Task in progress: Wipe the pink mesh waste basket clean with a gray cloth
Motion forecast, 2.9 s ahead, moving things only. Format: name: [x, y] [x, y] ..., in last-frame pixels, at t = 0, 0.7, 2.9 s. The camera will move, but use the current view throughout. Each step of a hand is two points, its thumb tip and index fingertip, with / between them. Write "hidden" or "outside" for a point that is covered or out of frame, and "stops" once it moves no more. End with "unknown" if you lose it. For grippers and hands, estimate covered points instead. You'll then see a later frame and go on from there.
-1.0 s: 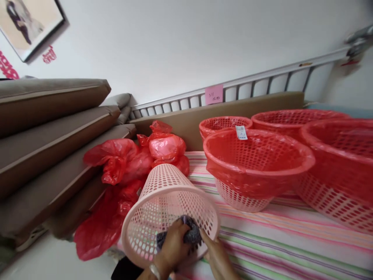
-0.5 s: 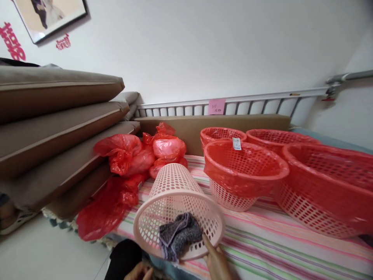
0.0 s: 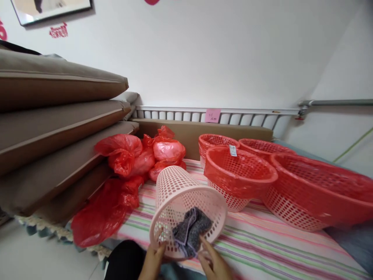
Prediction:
pink mesh waste basket: [185, 210] [193, 199] [173, 201]
gray cloth: [191, 230] [183, 202] [158, 209]
left hand: [165, 235]/[165, 226] [163, 206]/[161, 187] [149, 217]/[150, 209]
right hand: [200, 252]/[197, 236] [191, 212]/[185, 198] [167, 219]/[164, 208]

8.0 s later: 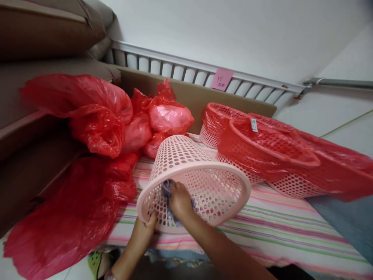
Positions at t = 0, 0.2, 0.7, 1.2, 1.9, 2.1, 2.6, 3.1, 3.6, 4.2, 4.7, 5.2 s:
pink mesh waste basket: [191, 184] [190, 184] [190, 186] [199, 188] [193, 186] [191, 185] [193, 184] [191, 186] [197, 189] [188, 184] [188, 184] [186, 182]
gray cloth: [171, 197] [178, 183] [174, 193] [176, 204] [175, 192] [171, 224] [180, 183] [176, 191] [174, 201] [175, 187] [169, 217] [172, 180]
left hand: [157, 207]/[157, 194] [158, 208]/[157, 194] [155, 211]/[157, 197] [166, 216]/[165, 202] [156, 209]/[159, 196] [156, 209]/[159, 200] [157, 210]/[156, 200] [154, 209]/[155, 194] [162, 214]/[162, 199] [154, 206]/[154, 195] [153, 208]/[155, 196] [150, 202]/[151, 197]
right hand: [174, 195]/[169, 184] [169, 169]/[168, 162] [174, 186]/[171, 177] [180, 201]/[175, 191] [176, 187]/[172, 177] [178, 232]/[169, 213] [171, 170]/[170, 164] [176, 185]/[172, 178] [178, 196]/[173, 186] [172, 176]/[170, 171] [175, 219]/[167, 205] [167, 167]/[167, 161]

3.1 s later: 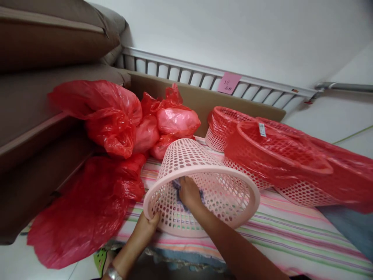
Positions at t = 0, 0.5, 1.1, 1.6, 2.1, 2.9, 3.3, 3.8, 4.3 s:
pink mesh waste basket: [198, 188] [204, 191] [195, 186] [195, 186] [193, 183] [201, 186] [201, 183] [192, 185] [193, 184]
gray cloth: [182, 192] [180, 202] [181, 188] [175, 217] [178, 181] [177, 205] [175, 206] [174, 207] [175, 187]
left hand: [162, 208]/[162, 194] [169, 214]/[169, 199] [162, 205]/[162, 195] [161, 207]/[163, 196] [158, 201]/[159, 196] [166, 210]/[166, 197] [168, 208]/[165, 197] [159, 204]/[160, 194] [160, 205]/[158, 196]
right hand: [182, 187]/[178, 179] [184, 197]/[179, 187] [178, 177]/[176, 172] [182, 220]/[174, 206] [174, 169]/[173, 162] [182, 205]/[176, 195] unknown

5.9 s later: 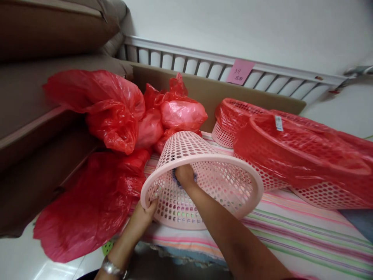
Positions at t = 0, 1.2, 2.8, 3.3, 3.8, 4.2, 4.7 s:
gray cloth: hidden [180, 177] [172, 218] [178, 198] [183, 182] [177, 221] [175, 211]
left hand: [159, 196]/[159, 185] [159, 197]/[160, 189] [156, 198]/[159, 191] [162, 200]/[161, 187] [159, 200]/[161, 193] [162, 205]/[166, 195] [167, 209]/[171, 200]

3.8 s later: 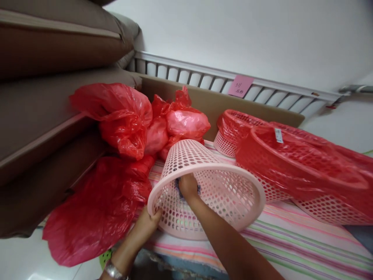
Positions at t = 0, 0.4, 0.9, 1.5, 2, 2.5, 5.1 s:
gray cloth: [185, 189] [180, 228] [178, 218] [175, 209] [182, 190] [179, 190] [180, 193]
left hand: [163, 205]/[165, 199] [166, 210]/[170, 201] [171, 214]/[175, 206] [162, 204]/[164, 201] [163, 205]/[165, 200] [164, 205]/[164, 191] unknown
right hand: [182, 176]/[180, 171] [189, 236]/[180, 217] unknown

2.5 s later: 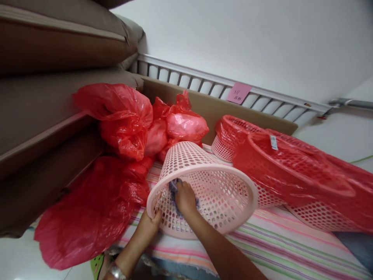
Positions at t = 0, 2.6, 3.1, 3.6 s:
gray cloth: [177, 194] [177, 196] [176, 200] [180, 185]
right hand: [181, 191]/[176, 186] [181, 193]/[177, 185] [179, 195]/[176, 186] [177, 172]/[177, 167]

